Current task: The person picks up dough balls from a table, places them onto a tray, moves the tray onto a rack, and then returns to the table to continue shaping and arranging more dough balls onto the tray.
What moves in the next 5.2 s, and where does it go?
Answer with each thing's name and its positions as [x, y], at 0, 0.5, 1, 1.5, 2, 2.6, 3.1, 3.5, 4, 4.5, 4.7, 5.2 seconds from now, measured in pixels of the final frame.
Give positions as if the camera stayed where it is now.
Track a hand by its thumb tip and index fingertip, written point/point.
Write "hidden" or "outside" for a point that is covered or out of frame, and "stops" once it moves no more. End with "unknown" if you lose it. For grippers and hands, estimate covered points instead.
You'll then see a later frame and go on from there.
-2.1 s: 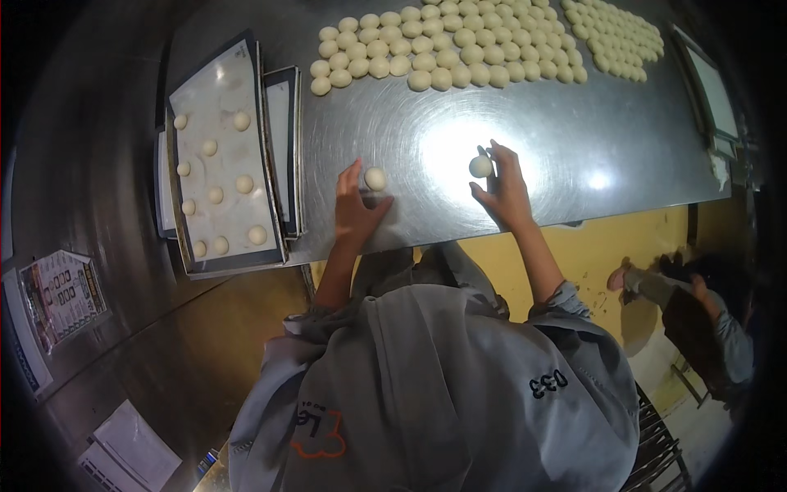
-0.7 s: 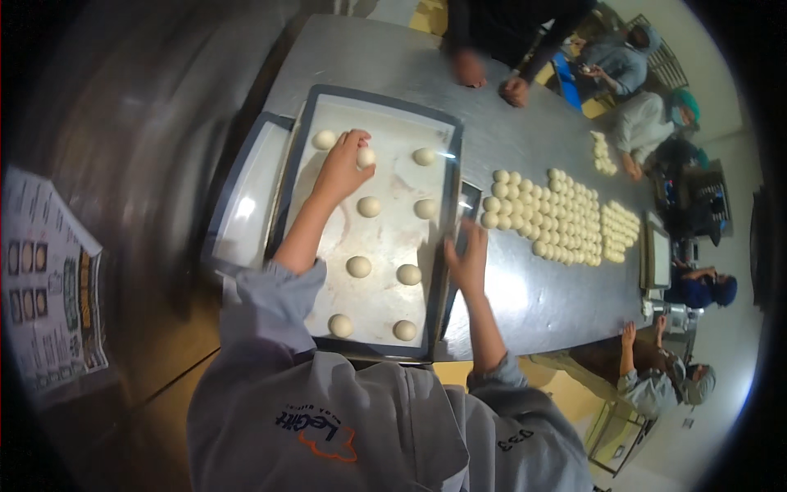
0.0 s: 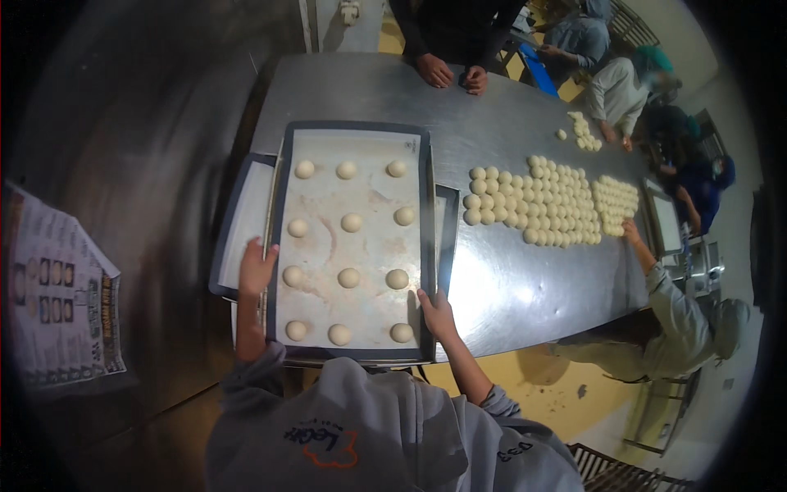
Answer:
dark-rimmed lined baking tray: [350, 242] [426, 301] [546, 417] [566, 452] [597, 447] [606, 442] [601, 443] [593, 447] [587, 446] [591, 439] [586, 442] [584, 443]
round dough ball: [347, 170] [421, 206] [589, 380] [599, 445] [622, 436] [625, 433] [616, 434] [605, 442] [595, 438] [600, 428] [596, 431] [594, 432]
round dough ball: [396, 169] [491, 229] [596, 414] [595, 471] [621, 458] [626, 451] [623, 449] [613, 458] [604, 454] stops
left hand: [275, 247]/[258, 237] [333, 292]/[336, 287] [537, 373]/[532, 373] [572, 417]/[568, 418] [603, 413]/[601, 413] [611, 424]/[610, 423] [609, 428]/[607, 427] [602, 431]/[599, 431] [598, 428]/[593, 427] [599, 424]/[595, 424] [594, 430]/[590, 428] [594, 430]/[589, 429]
right hand: [420, 290]/[427, 288] [481, 347]/[480, 345] [527, 459]/[522, 456] [527, 488]/[523, 487] outside/[540, 491] [569, 474]/[561, 470] [565, 472]/[561, 472] [561, 475]/[559, 476] [562, 472]/[560, 473] [563, 473]/[560, 475] [558, 478]/[556, 479] [555, 479]/[551, 481]

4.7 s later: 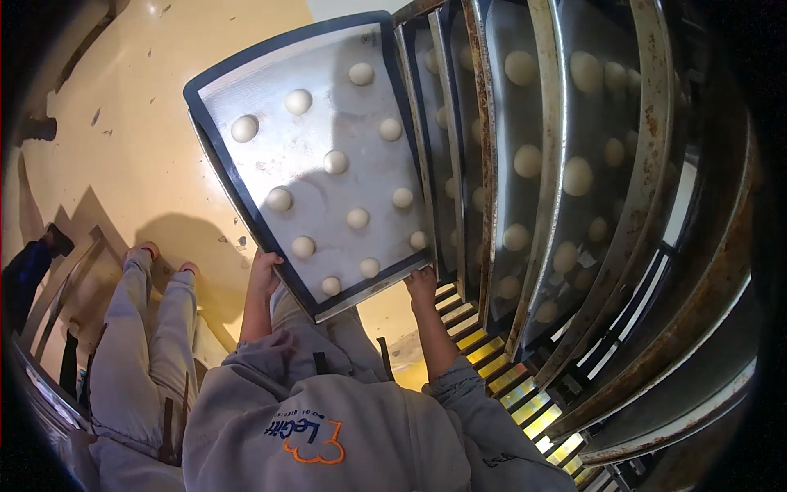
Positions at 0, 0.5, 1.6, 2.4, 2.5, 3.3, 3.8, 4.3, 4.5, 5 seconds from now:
dark-rimmed lined baking tray: [325, 170] [330, 172] [373, 155] [430, 174] [429, 172] hidden hidden hidden hidden hidden
round dough ball: [299, 101] [304, 104] [375, 81] hidden hidden hidden hidden hidden hidden hidden
left hand: [278, 262]/[279, 233] [280, 267]/[283, 239] [342, 198]/[353, 196] [427, 163]/[417, 159] [426, 156]/[411, 147] [250, 264]/[243, 249] [310, 294]/[303, 279] [286, 307]/[281, 299] [278, 302]/[276, 296] [231, 316]/[237, 313]
right hand: [411, 269]/[414, 263] [410, 273]/[416, 263] [380, 288]/[374, 286] [375, 294]/[362, 292] [371, 294]/[361, 291] [395, 336]/[396, 330] [388, 341]/[386, 340] [409, 311]/[406, 307] [398, 292]/[394, 287] [279, 229]/[282, 225]

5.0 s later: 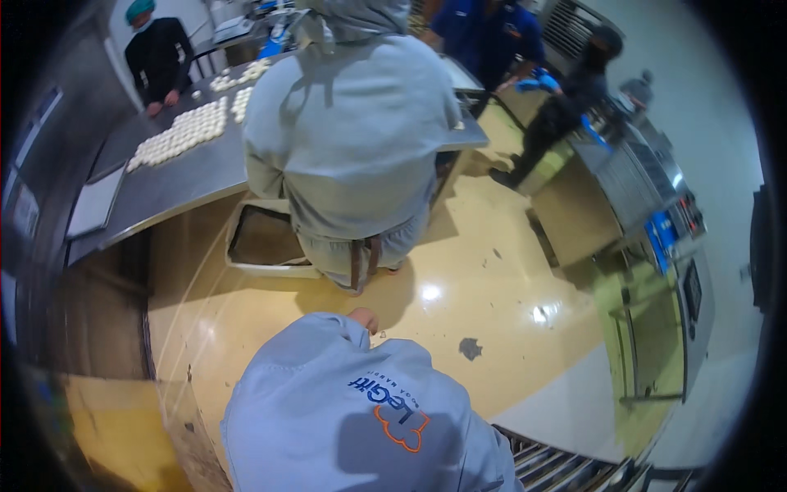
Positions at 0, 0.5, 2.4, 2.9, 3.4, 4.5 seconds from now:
left hand: [371, 336]/[369, 340] [337, 372]/[337, 373] [146, 245]/[132, 233] [166, 178]/[162, 164] [162, 172]/[161, 167] [156, 217]/[156, 212]
right hand: [447, 399]/[443, 400] [451, 352]/[448, 354] [175, 196]/[175, 181] [172, 176]/[175, 162] [166, 169]/[168, 163] [164, 213]/[163, 207]

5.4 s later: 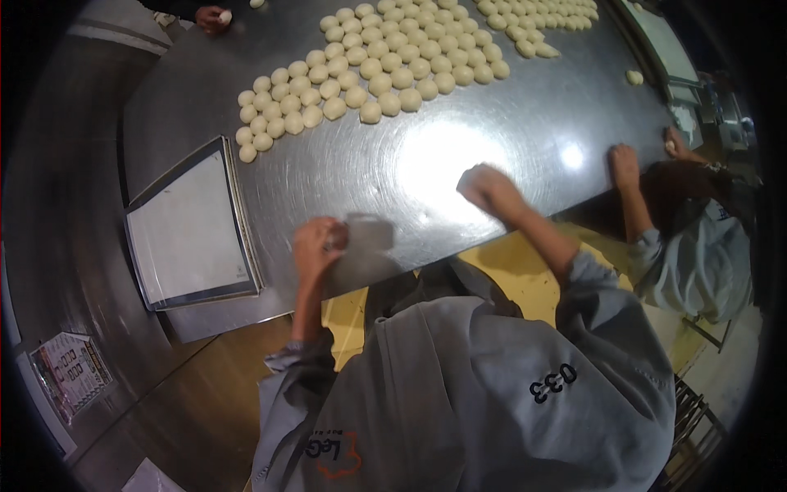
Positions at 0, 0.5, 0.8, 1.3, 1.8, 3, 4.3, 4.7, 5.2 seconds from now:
round dough ball: [330, 240] [330, 198] [324, 227] [343, 199] [360, 214] [241, 265] hidden [230, 274] [230, 274]
round dough ball: hidden [456, 145] [469, 177] [430, 164] [431, 191] [226, 218] [219, 225] stops
round dough ball: hidden hidden hidden hidden hidden hidden [323, 227] [328, 224] [370, 199]
round dough ball: hidden hidden hidden hidden hidden hidden [461, 208] [460, 201] [419, 168]
left hand: [340, 241]/[337, 230] [341, 191]/[338, 185] [336, 217]/[332, 213] [356, 191]/[352, 186] [369, 206]/[362, 191] [260, 262]/[237, 250] [325, 218]/[317, 207] [332, 220]/[327, 213] [382, 211]/[379, 205]
right hand: [460, 196]/[461, 190] [445, 149]/[450, 144] [460, 180]/[469, 175] [423, 164]/[431, 160] [424, 190]/[427, 186] [247, 222]/[225, 205] [468, 195]/[482, 173] [453, 204]/[457, 192] [416, 176]/[422, 171]

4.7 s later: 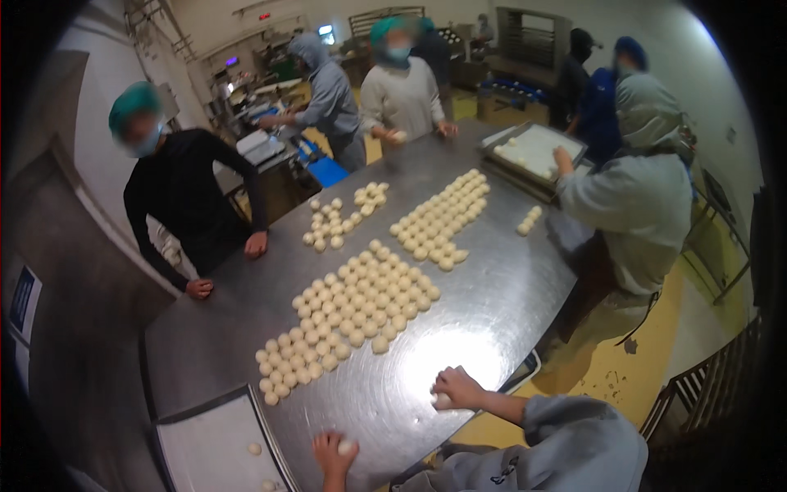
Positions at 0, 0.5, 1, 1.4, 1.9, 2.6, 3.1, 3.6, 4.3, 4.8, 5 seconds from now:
round dough ball: [346, 446] [374, 421] [369, 455] [361, 448] [351, 438] [365, 444] [369, 430] [349, 478] outside stops
round dough ball: [441, 400] [402, 389] [413, 381] [422, 375] [433, 368] [443, 389] [428, 388] [332, 414] [240, 413] stops
round dough ball: [389, 332] [389, 332] [389, 332] [389, 332] [389, 332] [389, 332] [389, 332] [389, 332] [389, 332] [389, 332] [385, 361]
left hand: [348, 443]/[343, 438] [386, 427]/[382, 424] [379, 450]/[376, 446] [373, 451]/[368, 445] [355, 433]/[352, 430] [372, 438]/[367, 432] [386, 440]/[351, 422] [356, 486]/[346, 464] outside/[223, 484] [257, 485]/[224, 464] [275, 480]/[244, 461]
right hand: [437, 404]/[437, 394] [401, 395]/[404, 390] [426, 413]/[423, 411] [430, 413]/[429, 409] [431, 377]/[433, 372] [437, 397]/[435, 393] [433, 400]/[430, 365] [337, 423]/[327, 407] [302, 431]/[290, 414] [400, 364]/[409, 348] [381, 331]/[404, 319]

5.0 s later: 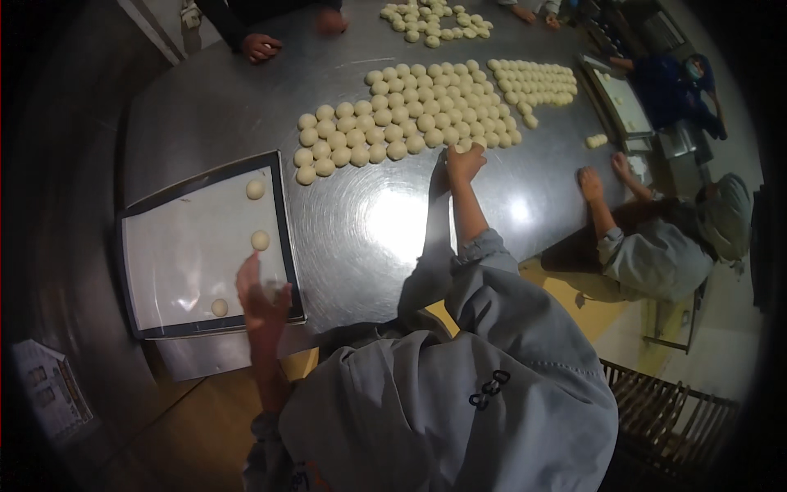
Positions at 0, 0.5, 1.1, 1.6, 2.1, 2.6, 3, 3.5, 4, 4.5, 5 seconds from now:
round dough ball: [457, 149] [409, 249] [387, 247] [371, 245] [397, 235] [400, 256] [402, 255] [387, 259] stops
round dough ball: [460, 175] [429, 259] [467, 235] [492, 219] [460, 212] [464, 236] [469, 233] hidden hidden hidden hidden
left hand: [285, 288]/[257, 258] [402, 247]/[388, 226] [396, 296]/[395, 287] [372, 243]/[370, 237] [395, 243]/[394, 236] [397, 251]/[397, 248] [396, 250]/[395, 247] [386, 253]/[385, 249] [382, 251]/[382, 243] stops
right hand: [449, 144]/[474, 145] [423, 264]/[413, 233] [467, 271]/[464, 259] [480, 223]/[484, 215] [451, 215]/[456, 208] [454, 247]/[454, 238] [455, 235]/[460, 232] [465, 225]/[469, 222] [466, 219]/[466, 211] stops

